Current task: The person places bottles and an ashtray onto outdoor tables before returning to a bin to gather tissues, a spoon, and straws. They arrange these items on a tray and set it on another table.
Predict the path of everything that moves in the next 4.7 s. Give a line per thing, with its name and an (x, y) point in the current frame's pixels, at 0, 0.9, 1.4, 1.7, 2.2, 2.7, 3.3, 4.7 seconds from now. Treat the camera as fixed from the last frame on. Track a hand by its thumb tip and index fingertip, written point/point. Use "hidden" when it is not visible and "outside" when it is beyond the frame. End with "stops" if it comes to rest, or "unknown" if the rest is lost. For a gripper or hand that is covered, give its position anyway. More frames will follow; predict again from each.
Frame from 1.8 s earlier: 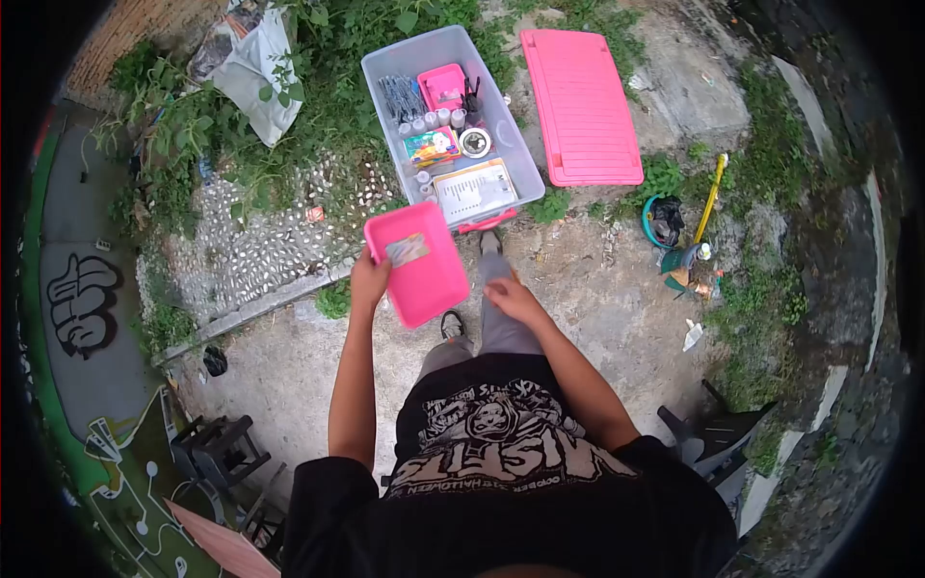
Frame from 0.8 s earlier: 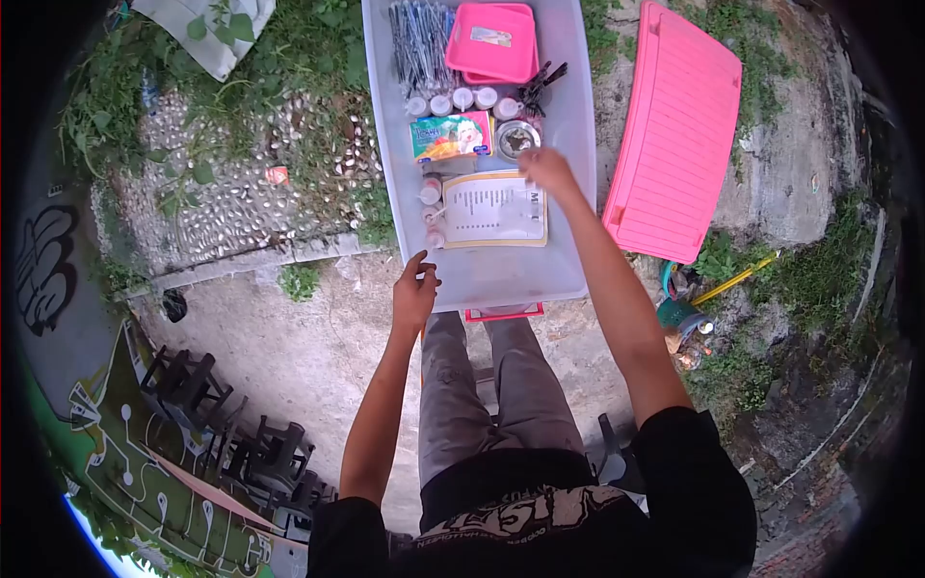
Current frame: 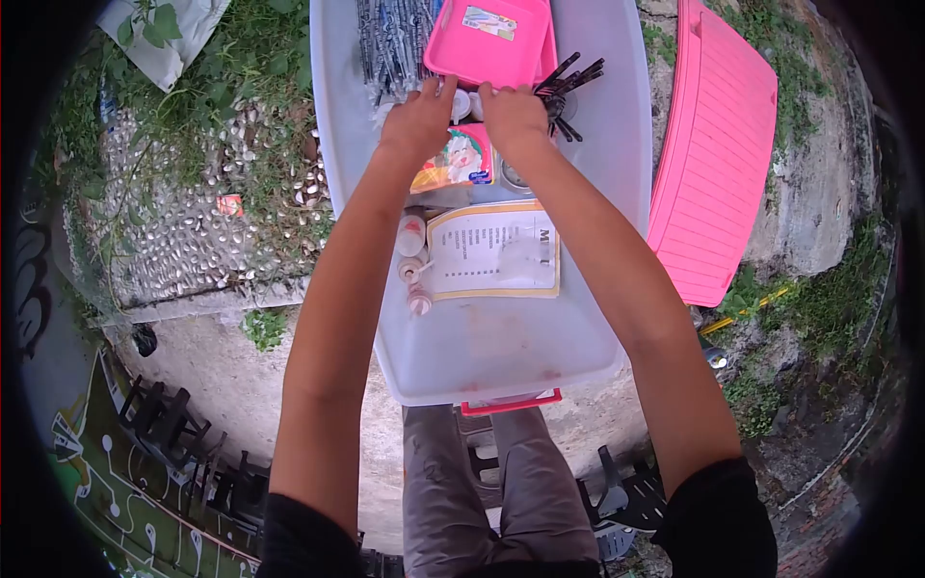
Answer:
squeeze bottle with orange sauce: (478, 105) (486, 107) (490, 101) (482, 95) (496, 92) (605, 385) (629, 551) outside
squeeze bottle with black sauce: hidden hidden hidden (520, 108) (529, 112) (613, 377) (626, 546) outside
squeeze bottle with dark red sauce: (458, 105) (467, 107) (452, 84) (448, 55) (295, 193) (267, 463) (702, 527) (663, 559)
squeeze bottle with light red sauce: hidden hidden hidden (429, 106) (315, 247) (301, 484) hidden (664, 563)
left hand: (438, 125)/(450, 80) (457, 123)/(463, 89) (446, 103)/(443, 67) (449, 79)/(441, 34) (271, 268)/(225, 203) outside outside/(726, 576) (670, 576)/(672, 576)
right hand: (496, 116)/(492, 90) (496, 122)/(477, 88) (521, 138)/(478, 123) (515, 120)/(463, 105) (539, 117)/(469, 101) (709, 259)/(711, 210) (635, 573)/(649, 568) outside

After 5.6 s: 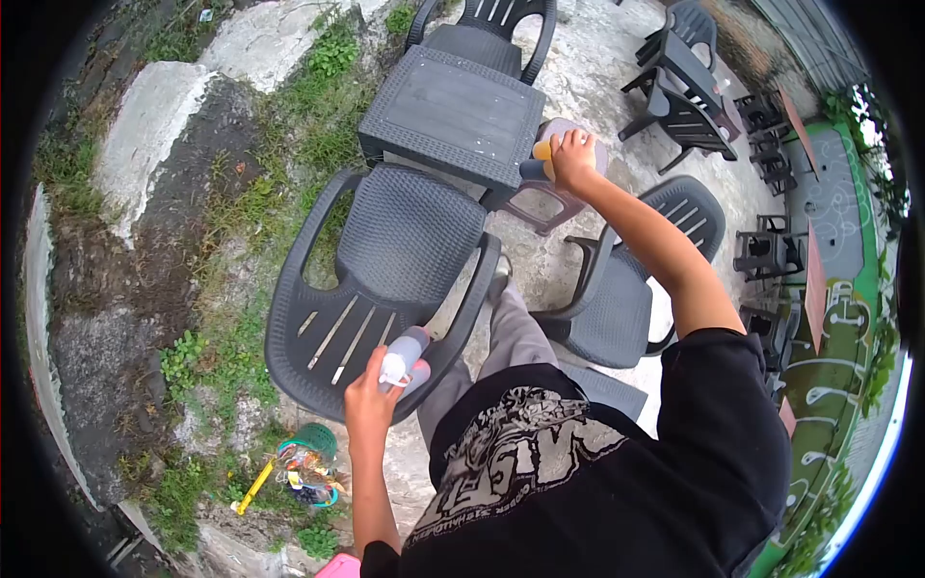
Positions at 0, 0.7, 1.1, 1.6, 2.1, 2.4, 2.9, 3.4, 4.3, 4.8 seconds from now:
squeeze bottle with orange sauce: (551, 147) (517, 121) (522, 116) stops
squeeze bottle with black sauce: (536, 169) (510, 119) (521, 121) (568, 268) (527, 498) (475, 554) outside outside (692, 553) (768, 492)
squeeze bottle with dark red sauce: (403, 355) (472, 231) (469, 219) (413, 307) (494, 447) (508, 536) outside outside (696, 527) (754, 473)
squeeze bottle with light red sauce: (413, 377) (492, 237) (488, 230) (425, 329) (480, 465) hidden hidden hidden (688, 535) (749, 481)
left hand: (404, 381)/(381, 348) (482, 246)/(453, 233) (481, 236)/(450, 224) (415, 331)/(392, 300) (476, 457)/(495, 436) (495, 534)/(521, 532) outside outside (692, 531)/(699, 523) (751, 476)/(758, 469)
right hand: (565, 179)/(562, 137) (522, 116)/(522, 107) (530, 122)/(527, 116) (582, 289)/(581, 279) (512, 500)/(520, 497) (461, 549)/(461, 549) outside outside (685, 551)/(680, 556) (765, 493)/(764, 495)

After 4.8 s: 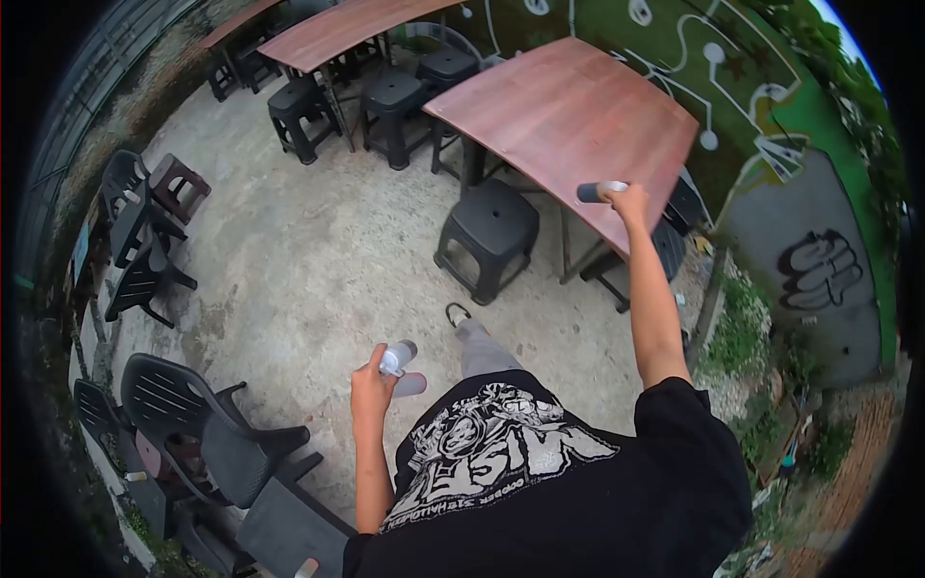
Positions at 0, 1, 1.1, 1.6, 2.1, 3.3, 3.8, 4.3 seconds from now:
squeeze bottle with black sauce: (600, 192) (593, 134) stops
squeeze bottle with dark red sauce: (397, 357) (285, 76) (283, 60) (262, 16) (263, 18) hidden hidden hidden
squeeze bottle with light red sauce: (408, 384) (283, 91) (282, 76) (253, 41) (203, 59) (196, 32) (213, 25) (213, 25)
left hand: (397, 374)/(384, 347) (285, 98)/(289, 85) (285, 84)/(289, 71) (260, 47)/(255, 36) (207, 63)/(208, 59) (176, 64)/(171, 65) (186, 81)/(184, 88) (180, 74)/(178, 79)
right hand: (608, 191)/(623, 187) (522, 97)/(535, 101) (439, 87)/(451, 83) (277, 40)/(282, 37) (300, 32)/(308, 29) (198, 33)/(201, 30) (215, 27)/(218, 23) (206, 40)/(207, 42)

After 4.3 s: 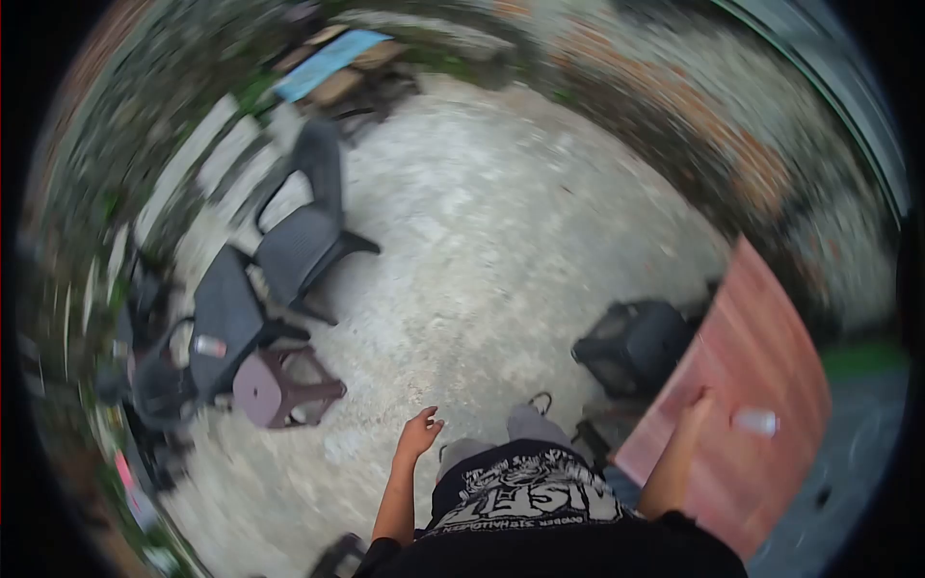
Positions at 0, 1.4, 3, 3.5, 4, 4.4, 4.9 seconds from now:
left hand: (439, 424)/(431, 410) (261, 543)/(266, 553) (179, 551)/(183, 552) (157, 542)/(160, 543) (154, 540)/(157, 541) (139, 538)/(141, 539) (138, 528)/(140, 529)
right hand: (702, 392)/(700, 384) (188, 446)/(190, 444) (147, 504)/(150, 503) (140, 500)/(142, 500) (129, 506)/(130, 506) (125, 512)/(126, 511) (139, 520)/(138, 519)

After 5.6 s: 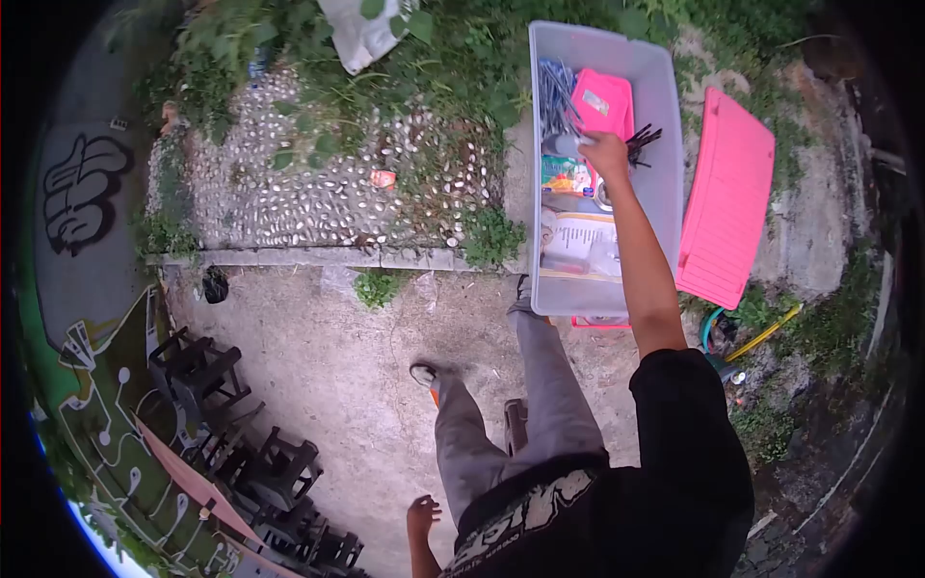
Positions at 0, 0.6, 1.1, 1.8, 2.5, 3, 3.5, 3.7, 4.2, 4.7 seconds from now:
grey-blue squeeze bottle: (574, 142) (366, 482) (258, 576) outside outside outside outside outside outside outside
bunch of wrapped straws: hidden hidden (264, 552) outside outside outside outside outside outside outside
left hand: (429, 501)/(428, 497) (343, 525)/(341, 518) (349, 559)/(350, 556) outside outside outside outside outside outside outside
right hand: (578, 150)/(588, 134) (402, 418)/(407, 411) (260, 547)/(256, 547) outside outside outside outside outside outside outside

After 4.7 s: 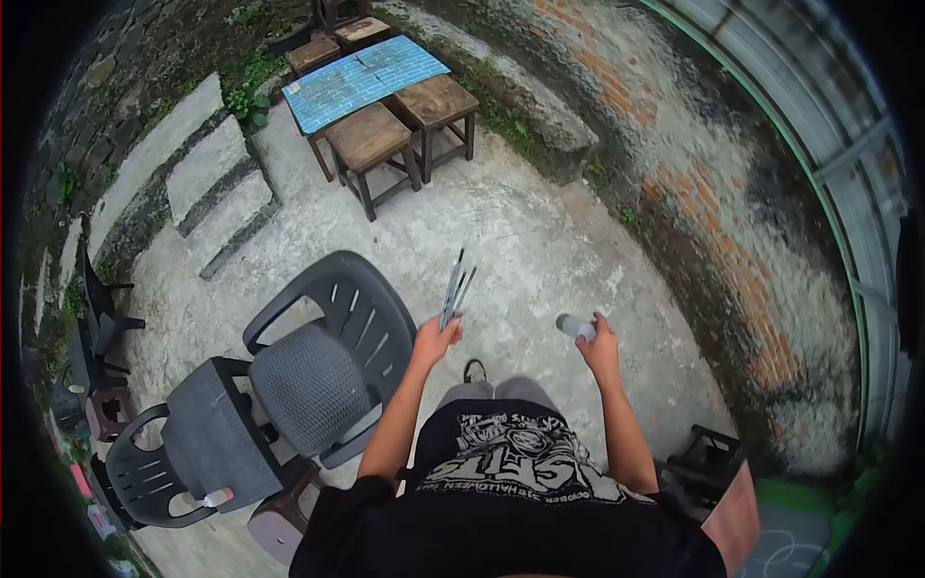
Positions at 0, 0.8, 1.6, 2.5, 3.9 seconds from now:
grey-blue squeeze bottle: (575, 327) (435, 11) (390, 11) outside hidden
bunch of wrapped straws: (457, 290) (379, 166) (424, 131) (402, 74) outside
left hand: (456, 321)/(459, 318) (385, 174)/(390, 185) (434, 124)/(443, 125) (425, 69)/(435, 69) outside/(485, 576)
right hand: (581, 340)/(595, 316) (452, 50)/(451, 44) (400, 32)/(401, 28) (398, 69)/(388, 84) outside

